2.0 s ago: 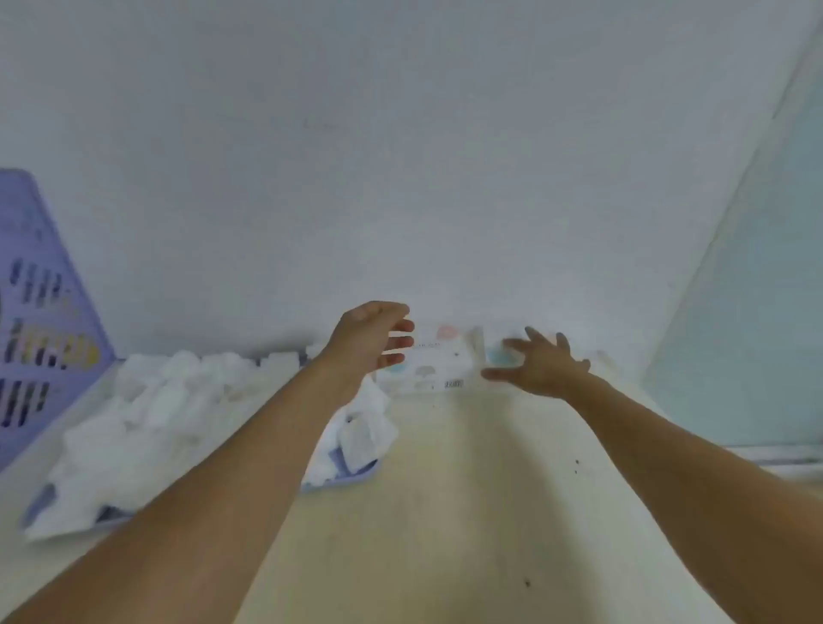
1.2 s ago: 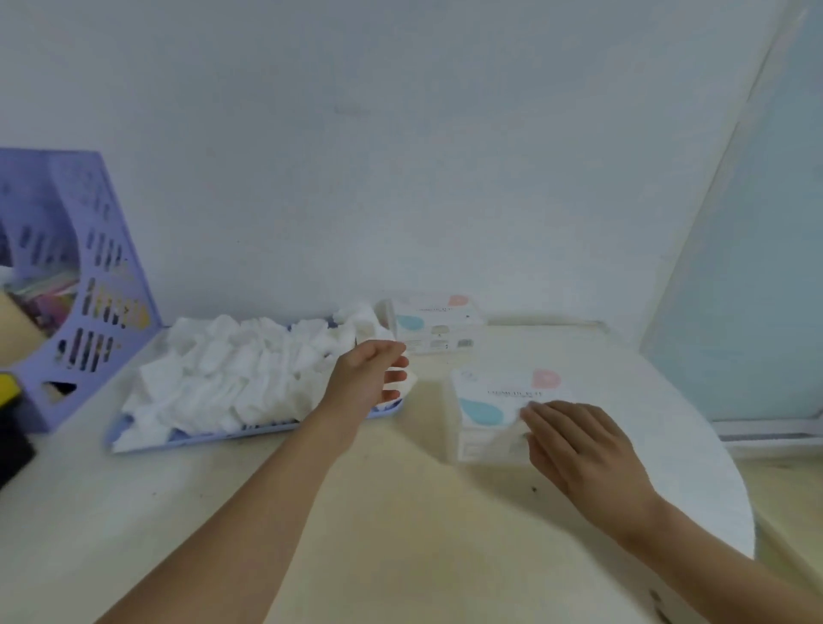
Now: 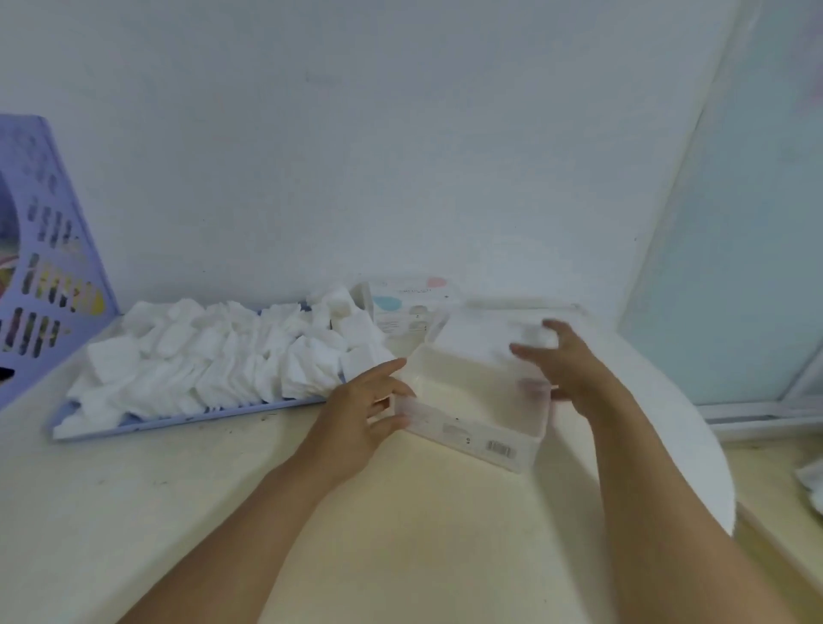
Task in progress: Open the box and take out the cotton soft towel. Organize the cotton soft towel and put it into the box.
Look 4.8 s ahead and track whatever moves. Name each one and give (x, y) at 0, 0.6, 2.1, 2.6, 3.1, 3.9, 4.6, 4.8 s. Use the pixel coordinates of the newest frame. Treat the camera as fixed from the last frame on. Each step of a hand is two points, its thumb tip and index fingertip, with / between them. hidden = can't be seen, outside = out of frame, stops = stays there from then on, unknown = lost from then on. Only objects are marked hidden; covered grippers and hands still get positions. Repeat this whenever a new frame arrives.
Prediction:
clear plastic box with hinged lid: (476, 399) (496, 400) stops
stack of white cotton pads: hidden hidden (337, 337) (340, 354) (349, 360) (206, 321) (242, 319) (247, 319)
left hand: (411, 415)/(425, 385) (317, 334)/(321, 336) (351, 320)/(373, 351) (333, 310)/(381, 331) (356, 330)/(383, 347) (241, 328)/(236, 310) (246, 320)/(246, 310) (239, 320)/(202, 280)
right hand: (507, 346)/(533, 331) (350, 341)/(382, 332) (323, 377)/(319, 307) (338, 394)/(337, 326) (329, 408)/(327, 312) (307, 356)/(345, 341) (300, 373)/(342, 368) (335, 365)/(348, 364)

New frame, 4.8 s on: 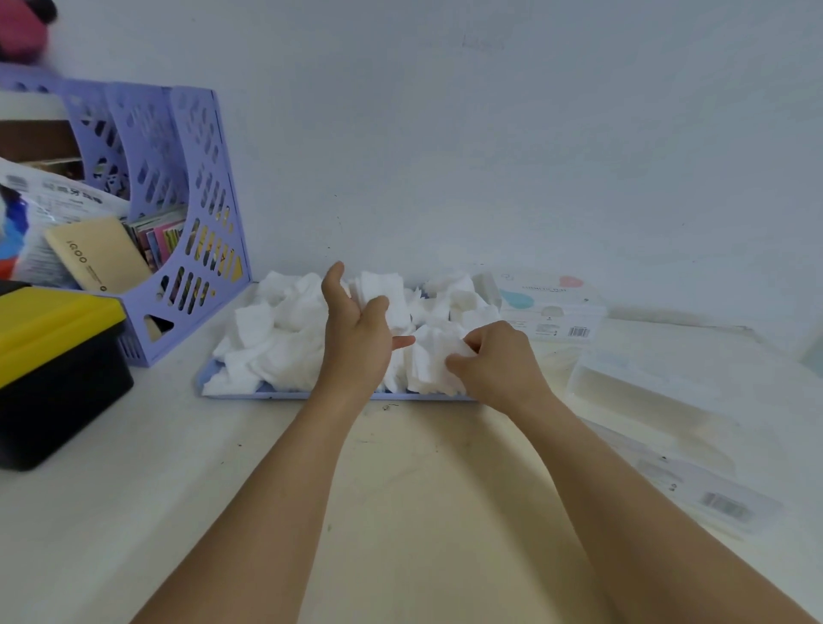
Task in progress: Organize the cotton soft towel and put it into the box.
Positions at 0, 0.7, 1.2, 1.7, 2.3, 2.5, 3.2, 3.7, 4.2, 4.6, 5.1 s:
stack of white cotton pads: (382, 301) (469, 311) (476, 316) (480, 322) (475, 319) (481, 327) (476, 346) (474, 336) (362, 289) (375, 303) (422, 308)
left hand: (375, 302)/(343, 255) (447, 314)/(468, 302) (452, 304)/(480, 311) (460, 324)/(487, 321) (488, 360)/(475, 313) (484, 368)/(483, 308) (461, 338)/(490, 330) (505, 346)/(483, 321) (375, 273)/(364, 278) (369, 303)/(369, 293) (414, 304)/(415, 304)
right hand: (463, 363)/(482, 364) (480, 307)/(468, 315) (491, 315)/(492, 303) (497, 302)/(495, 308) (480, 315)/(479, 285) (489, 332)/(476, 279) (468, 378)/(462, 291) (450, 382)/(461, 283) (447, 355)/(477, 361) (418, 377)/(445, 380) (487, 302)/(482, 303)

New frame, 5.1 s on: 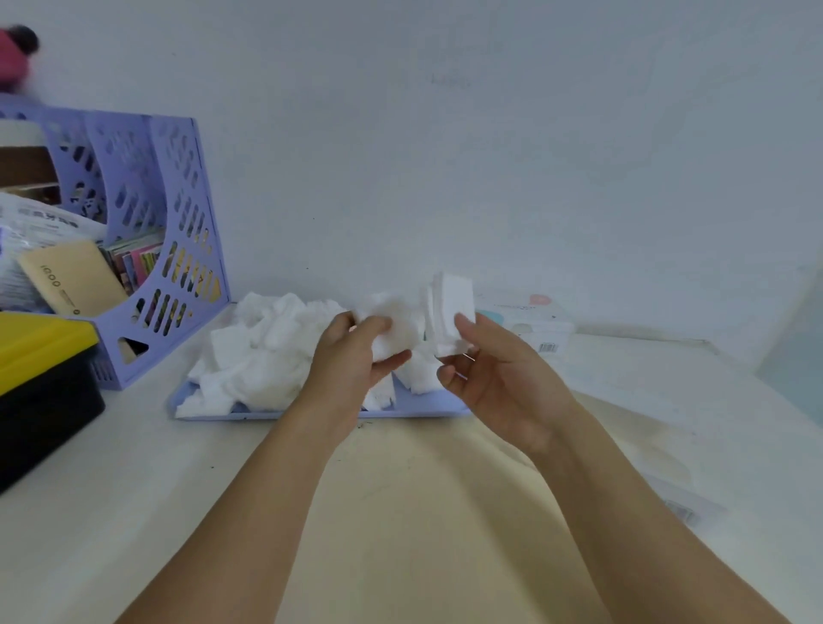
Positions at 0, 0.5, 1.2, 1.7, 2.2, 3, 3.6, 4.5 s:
stack of white cotton pads: (393, 327) (440, 339) (445, 342) (445, 340) (443, 348) (445, 346) (444, 342) (436, 339)
left hand: (385, 324)/(387, 323) (422, 344)/(440, 342) (422, 348)/(446, 340) (438, 363)/(448, 317) (443, 370)/(460, 331) (432, 368)/(452, 324) (440, 351)/(451, 330) (422, 343)/(435, 320)
right hand: (451, 322)/(447, 322) (449, 337)/(450, 343) (452, 336)/(458, 345) (457, 338)/(455, 343) (437, 372)/(448, 343) (449, 365)/(461, 338) (454, 360)/(459, 352) (449, 342)/(448, 341)

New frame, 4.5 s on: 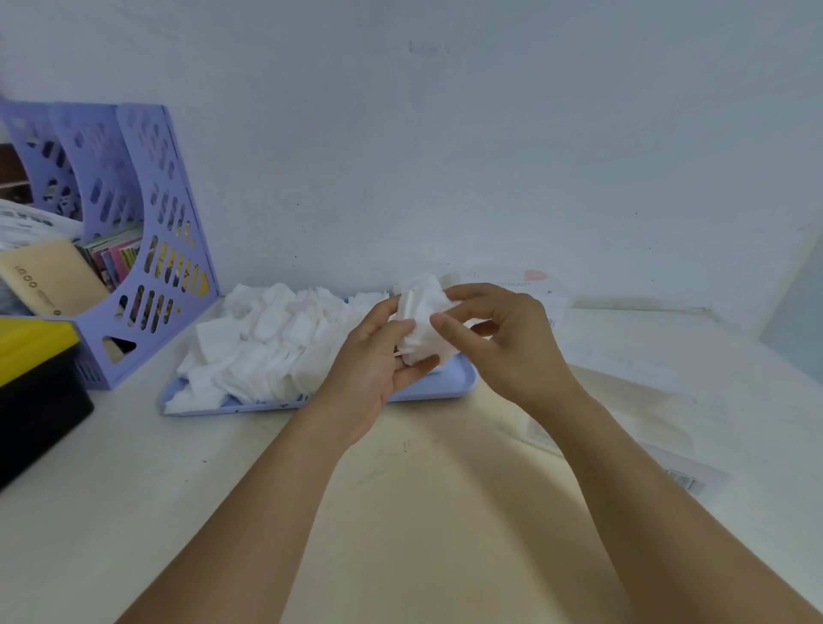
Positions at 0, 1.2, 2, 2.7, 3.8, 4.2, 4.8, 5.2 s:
clear plastic box with hinged lid: (626, 423) (626, 423) (626, 423) (626, 423) (641, 443) (608, 419) (583, 407) (586, 405)
stack of white cotton pads: (426, 320) (452, 351) (446, 337) (413, 335) (629, 392) (581, 388) (619, 387) (619, 387)
left hand: (412, 325)/(425, 301) (421, 353)/(454, 322) (453, 325)/(435, 287) (418, 345)/(410, 295) (596, 443)/(552, 436) (574, 443)/(517, 452) (574, 438)/(520, 449) (571, 436)/(519, 447)
right hand: (439, 322)/(438, 321) (444, 356)/(444, 314) (447, 277)/(435, 289) (414, 306)/(403, 314) (603, 373)/(637, 379) (559, 384)/(604, 339) (572, 365)/(630, 316) (591, 402)/(603, 402)

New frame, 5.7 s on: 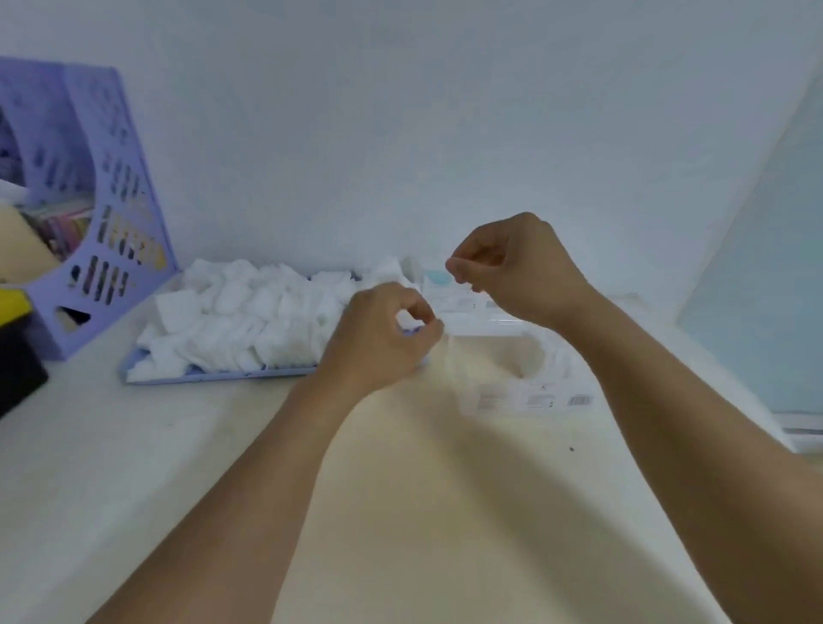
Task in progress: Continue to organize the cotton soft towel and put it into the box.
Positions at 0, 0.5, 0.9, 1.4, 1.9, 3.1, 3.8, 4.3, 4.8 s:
stack of white cotton pads: hidden (309, 327) (308, 335) (313, 334) (328, 309) (394, 328) (395, 333) (400, 336) (393, 333)
left hand: (438, 323)/(431, 327) (284, 328)/(294, 308) (302, 341)/(296, 320) (292, 353)/(304, 305) (328, 266)/(330, 274) (381, 303)/(409, 315) (382, 306)/(415, 314) (396, 311)/(425, 317) (404, 324)/(419, 314)
right hand: (452, 265)/(453, 271) (293, 344)/(336, 333) (313, 346)/(321, 318) (312, 343)/(332, 328) (314, 309)/(312, 282) (395, 350)/(393, 290) (382, 370)/(377, 304) (376, 380)/(380, 300) (393, 365)/(389, 296)

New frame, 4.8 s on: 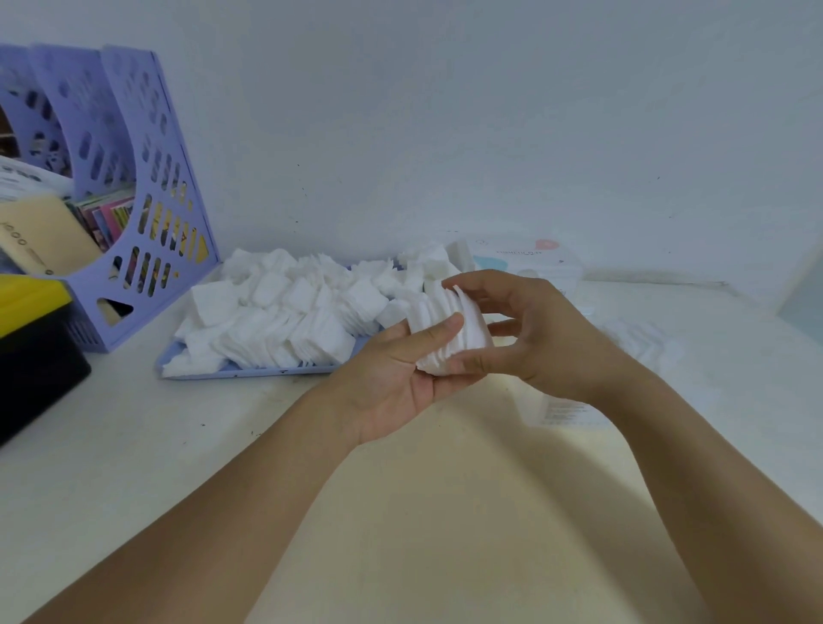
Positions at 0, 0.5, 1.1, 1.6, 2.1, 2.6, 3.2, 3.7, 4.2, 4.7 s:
stack of white cotton pads: (449, 329) (455, 344) (461, 343) (453, 345) (455, 366) (505, 318) (573, 359) stops
left hand: (462, 318)/(477, 306) (465, 312)/(488, 316) (465, 323)/(485, 321) (482, 335)/(495, 323) (486, 402)/(518, 354) (487, 319)/(496, 317) (575, 367)/(524, 373) (567, 368)/(535, 357) (550, 344)/(523, 328) (254, 336)/(263, 307)
right hand: (448, 367)/(443, 285) (438, 394)/(426, 306) (435, 389)/(428, 318) (427, 400)/(416, 296) (491, 350)/(449, 291) (499, 319)/(498, 291) (554, 349)/(586, 316) (538, 322)/(581, 286) (544, 249)/(536, 315) (294, 354)/(334, 313)

